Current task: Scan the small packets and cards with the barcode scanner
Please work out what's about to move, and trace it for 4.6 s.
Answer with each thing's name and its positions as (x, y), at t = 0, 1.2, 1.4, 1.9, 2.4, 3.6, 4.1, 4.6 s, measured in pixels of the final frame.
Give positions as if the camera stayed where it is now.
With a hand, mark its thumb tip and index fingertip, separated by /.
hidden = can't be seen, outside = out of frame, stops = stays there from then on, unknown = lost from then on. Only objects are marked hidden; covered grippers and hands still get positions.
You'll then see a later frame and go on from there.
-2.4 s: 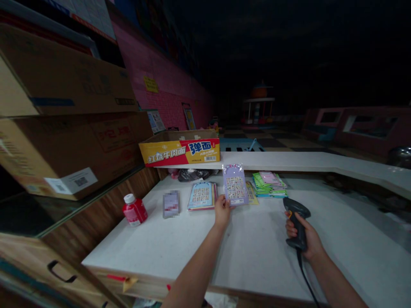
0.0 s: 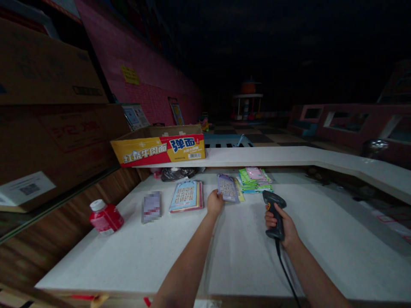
black barcode scanner: (275, 210) (276, 212) (276, 212) (276, 213) (274, 214) (260, 227) (276, 211) (275, 210)
blue sticker packet: (184, 195) (184, 195) (184, 195) (185, 192) (221, 189) (217, 190) (218, 193) (229, 192)
left hand: (222, 193)/(221, 192) (188, 201)/(174, 201) (185, 204)/(172, 202) (186, 193)/(181, 195) (219, 201)/(214, 198) (217, 200)/(213, 198) (218, 200)/(213, 197) (229, 200)/(221, 197)
right hand: (271, 204)/(269, 207) (271, 207)/(269, 208) (271, 208)/(269, 208) (271, 208)/(269, 208) (270, 208)/(266, 210) (251, 224)/(252, 225) (271, 205)/(269, 207) (272, 203)/(268, 206)

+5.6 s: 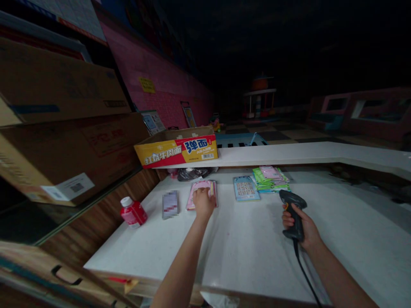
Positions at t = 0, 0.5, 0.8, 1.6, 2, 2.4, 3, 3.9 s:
black barcode scanner: (294, 210) (294, 211) (294, 211) (290, 211) (269, 232) (271, 234) (283, 210) (288, 207)
pink sticker packet: (200, 192) (200, 193) (198, 194) (233, 188) (231, 188) (231, 187) (236, 187) (243, 188)
left hand: (212, 196)/(209, 189) (202, 203)/(190, 200) (201, 199)/(197, 199) (231, 199)/(230, 197) stops
right hand: (289, 205)/(286, 206) (288, 206)/(287, 207) (288, 206)/(287, 207) (284, 205)/(281, 207) (257, 230)/(261, 233) (259, 232)/(266, 239) (275, 203)/(274, 208) (283, 200)/(280, 204)

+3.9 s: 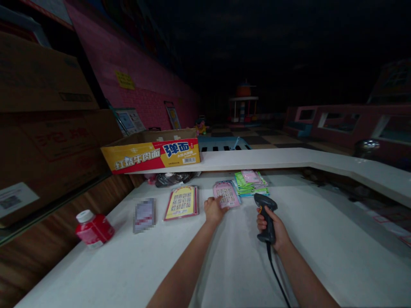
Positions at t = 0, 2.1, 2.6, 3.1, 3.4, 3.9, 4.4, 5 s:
black barcode scanner: (267, 213) (268, 216) (257, 223) (245, 243) (247, 245) (263, 222) (267, 219) (267, 218)
yellow sticker packet: (180, 203) (205, 192) (209, 197) (208, 197) (207, 197) (209, 201) (225, 194) (230, 192)
left hand: (228, 208)/(221, 197) (203, 205)/(202, 204) (209, 208)/(208, 209) unknown
right hand: (262, 206)/(260, 210) (262, 210)/(260, 212) (249, 217)/(250, 220) (234, 240)/(241, 245) (235, 241)/(242, 250) (258, 214)/(256, 218) (263, 212)/(260, 215) (265, 211)/(261, 214)

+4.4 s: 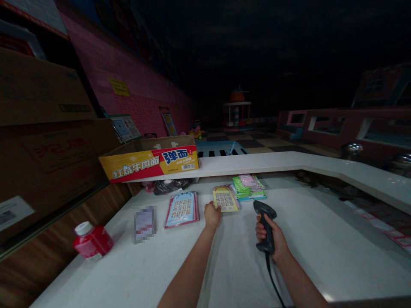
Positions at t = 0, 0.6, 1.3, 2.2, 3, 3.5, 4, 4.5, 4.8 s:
black barcode scanner: (266, 222) (266, 221) (258, 230) (258, 229) (256, 230) (255, 231) (258, 227) (268, 221) (266, 221)
blue sticker packet: (182, 209) (182, 209) (182, 209) (181, 209) (217, 192) (217, 190) (218, 191) (224, 199) (225, 197)
left hand: (218, 207)/(216, 204) (225, 206)/(219, 201) (221, 211)/(220, 204) (170, 218)/(165, 221) (215, 203)/(212, 202) (215, 206)/(212, 203) (216, 205)/(212, 201) (220, 205)/(215, 198) (226, 210)/(221, 201)
right hand: (262, 215)/(259, 218) (264, 214)/(260, 217) (255, 224)/(250, 227) (255, 225)/(252, 227) (249, 223)/(248, 227) (245, 230)/(249, 234) (249, 223)/(251, 226) (263, 214)/(260, 218) (262, 213)/(260, 218)

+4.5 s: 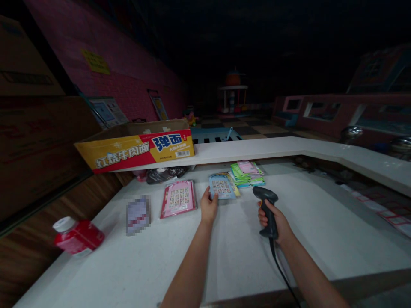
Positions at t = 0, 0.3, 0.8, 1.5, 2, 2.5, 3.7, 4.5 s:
pink sticker packet: (178, 198) (178, 198) (178, 198) (178, 198) (178, 198) (178, 198) (178, 198) (175, 206)
left hand: (217, 193)/(212, 186) (224, 198)/(218, 189) (224, 201)/(221, 190) (222, 201)/(219, 190) (220, 217)/(216, 205) (217, 220)/(214, 216) (178, 208)/(161, 209) (177, 212)/(171, 215)

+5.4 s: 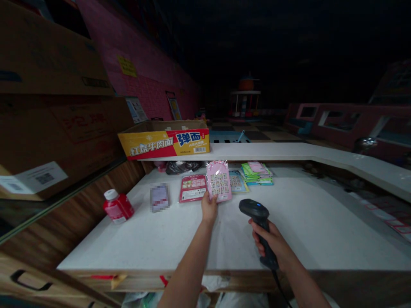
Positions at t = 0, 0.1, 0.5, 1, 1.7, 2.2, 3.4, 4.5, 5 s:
black barcode scanner: (259, 225) (261, 227) (264, 229) (258, 221) (274, 203) (275, 202) (275, 201) (276, 203) (275, 204)
pink sticker packet: (218, 181) (219, 181) (219, 182) (219, 182) (220, 183) (230, 182) (235, 178) stops
red packet with white label: (193, 188) (193, 188) (193, 188) (193, 188) (193, 188) (193, 188) (193, 188) (192, 191) (202, 187)
left hand: (216, 194)/(215, 190) (216, 194)/(215, 191) (215, 195)/(215, 193) (216, 195)/(216, 193) (218, 194)/(216, 191) (225, 185)/(220, 182) (233, 190)/(230, 182) (189, 201)/(177, 198) (200, 198)/(196, 193)
right hand: (250, 222)/(250, 223) (251, 224)/(254, 229) (253, 225)/(259, 236) (248, 218)/(254, 225) (271, 197)/(266, 199) (274, 196)/(268, 198) (273, 195)/(268, 197) (273, 199)/(269, 199) (271, 198)/(268, 200)

